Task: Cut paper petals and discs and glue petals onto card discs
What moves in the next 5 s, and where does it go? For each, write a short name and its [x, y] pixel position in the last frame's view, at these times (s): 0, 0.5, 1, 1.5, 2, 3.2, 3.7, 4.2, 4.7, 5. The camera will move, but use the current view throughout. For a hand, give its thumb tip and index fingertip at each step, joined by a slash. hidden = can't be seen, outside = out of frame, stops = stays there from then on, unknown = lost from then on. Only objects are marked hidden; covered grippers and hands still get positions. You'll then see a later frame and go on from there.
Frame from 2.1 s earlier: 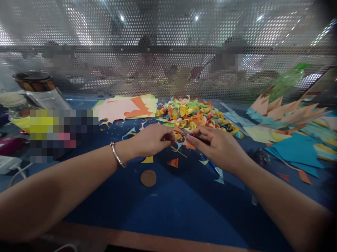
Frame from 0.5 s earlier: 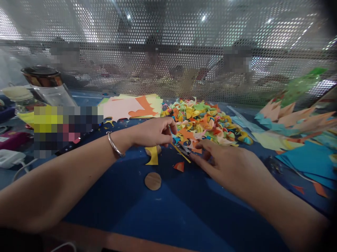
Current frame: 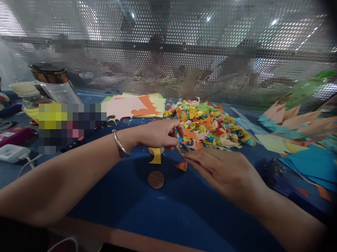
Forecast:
thin blue stick: [225, 175] [225, 175] [225, 175] [225, 175] [225, 175] [225, 175] [225, 175] [212, 150] [204, 138] [194, 142]
narrow yellow paper strip: [180, 151] [194, 140] [195, 142] [194, 143] [193, 145] [194, 145] [193, 142] [189, 139] [187, 141] [189, 145]
left hand: [178, 147]/[183, 139] [196, 146]/[187, 153] [200, 144]/[197, 150] [195, 148]/[199, 153] [196, 153]/[197, 154] [189, 157]/[192, 163] [200, 153]/[196, 143] [190, 141]/[187, 136] [189, 143]/[186, 140] [190, 148]/[189, 143]
right hand: [193, 162]/[182, 160] [203, 149]/[199, 151] [200, 150]/[194, 153] [199, 148]/[197, 149] [196, 147]/[197, 148] [197, 144]/[198, 149] [199, 142]/[201, 147] [209, 152]/[218, 159] [207, 149]/[214, 155] [201, 154]/[208, 159]

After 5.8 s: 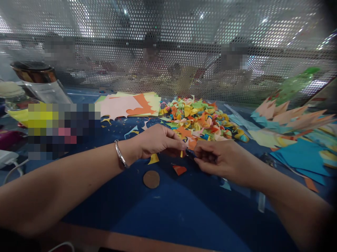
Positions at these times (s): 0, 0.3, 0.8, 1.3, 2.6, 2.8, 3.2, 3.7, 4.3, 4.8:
thin blue stick: [193, 153] [191, 153] [189, 142] [189, 133] [191, 142] [191, 143] [190, 145] stops
narrow yellow paper strip: [182, 153] [179, 154] [172, 138] [175, 134] [179, 144] [178, 146] [177, 147] [175, 148] stops
left hand: [191, 152]/[186, 151] [187, 154]/[187, 150] [176, 135]/[179, 133] [176, 131]/[178, 127] [181, 137]/[180, 140] [180, 141]/[180, 141] [179, 143]/[175, 150] [179, 143]/[173, 151] [178, 146]/[174, 152] [178, 143]/[173, 150]
right hand: [196, 163]/[205, 164] [194, 162]/[200, 165] [196, 154]/[207, 161] [203, 141]/[202, 142] [200, 145]/[208, 157] [200, 145]/[212, 158] [198, 146]/[208, 159] [197, 146]/[208, 159] [197, 150]/[204, 159] [198, 149]/[204, 159]

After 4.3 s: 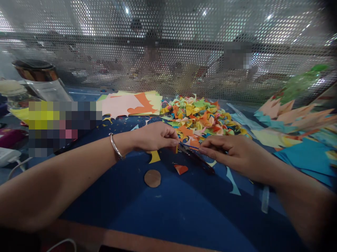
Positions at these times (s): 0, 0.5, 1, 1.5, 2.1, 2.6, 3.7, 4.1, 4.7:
left hand: [179, 145]/[176, 151] [179, 142]/[174, 149] [181, 138]/[173, 147] [180, 143]/[174, 150] [179, 145]/[176, 147] [183, 145]/[179, 149] [179, 149]/[180, 146] [179, 149]/[178, 142] [178, 148]/[177, 144]

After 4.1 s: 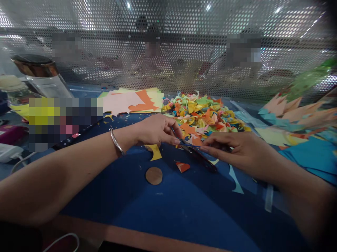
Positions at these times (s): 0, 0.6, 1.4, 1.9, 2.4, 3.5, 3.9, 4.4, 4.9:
thin blue stick: [194, 146] [194, 145] [195, 138] [194, 135] [193, 134] [194, 135] [194, 140] [186, 138] [187, 137]
narrow yellow paper strip: [180, 142] [181, 142] [181, 137] [180, 132] [179, 130] [179, 130] [189, 137] [195, 143] [198, 144]
left hand: [181, 146]/[180, 140] [180, 145]/[179, 142] [181, 140]/[179, 125] [180, 135]/[178, 121] [178, 131]/[176, 122] [179, 125]/[174, 122] [187, 133]/[181, 127] [198, 147]/[192, 140] [197, 148]/[194, 138]
right hand: [201, 149]/[203, 155] [201, 148]/[203, 154] [205, 142]/[208, 150] [205, 142]/[207, 149] [207, 141]/[209, 150] [206, 141]/[215, 150] [206, 144]/[215, 152] [199, 145]/[195, 147] [202, 144]/[199, 150]

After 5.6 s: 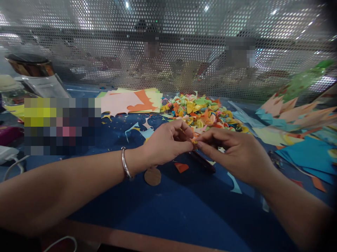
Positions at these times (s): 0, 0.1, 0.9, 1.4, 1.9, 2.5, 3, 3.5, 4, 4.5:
folded orange paper flower: [182, 167] [182, 167] [182, 167] [182, 167] [182, 167] [182, 167] [182, 167] [186, 167] [193, 139] [194, 141]
thin blue stick: hidden hidden hidden [182, 137] hidden hidden [201, 149] [203, 149] [201, 148] hidden
narrow yellow paper strip: [194, 142] [194, 142] [195, 143] [196, 143] [196, 144] [194, 142] [186, 140] [187, 139] hidden hidden
left hand: [196, 148]/[191, 139] [196, 149]/[191, 140] [192, 147]/[191, 140] [195, 146]/[192, 143] [194, 153]/[190, 142] [195, 148]/[189, 141] [176, 151]/[179, 150] [186, 170]/[177, 169] [187, 141]/[187, 145] [192, 145]/[198, 145]
right hand: [199, 144]/[198, 151] [199, 143]/[198, 150] [199, 143]/[199, 149] [200, 142]/[200, 149] [199, 142]/[198, 149] [200, 142]/[199, 148] [201, 140]/[200, 145] [202, 140]/[201, 144] [199, 142]/[196, 147] [196, 138]/[197, 145]

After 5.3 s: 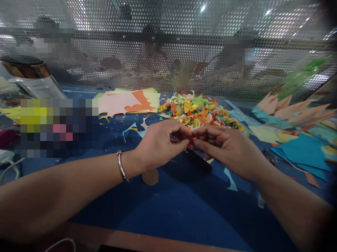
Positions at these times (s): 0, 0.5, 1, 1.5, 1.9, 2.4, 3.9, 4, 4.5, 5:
folded orange paper flower: [191, 141] [192, 142] [196, 141] [192, 144] [191, 143] [192, 142] [186, 159] [188, 157] [191, 144] [195, 142]
narrow yellow paper strip: hidden hidden hidden hidden hidden hidden hidden hidden [183, 134] [187, 141]
left hand: [189, 143]/[191, 140] [193, 145]/[193, 138] [200, 148]/[192, 132] [192, 149]/[191, 136] [191, 147]/[192, 138] [188, 149]/[188, 143] [183, 160]/[188, 146] [184, 155]/[190, 142] [181, 136]/[185, 133] [183, 139]/[188, 141]
right hand: [190, 142]/[188, 141] [194, 145]/[194, 145] [196, 145]/[195, 145] [196, 145]/[194, 146] [193, 145]/[193, 146] [194, 145]/[194, 146] [188, 159]/[184, 156] [190, 159]/[186, 156] [194, 149]/[190, 145] [197, 146]/[193, 143]

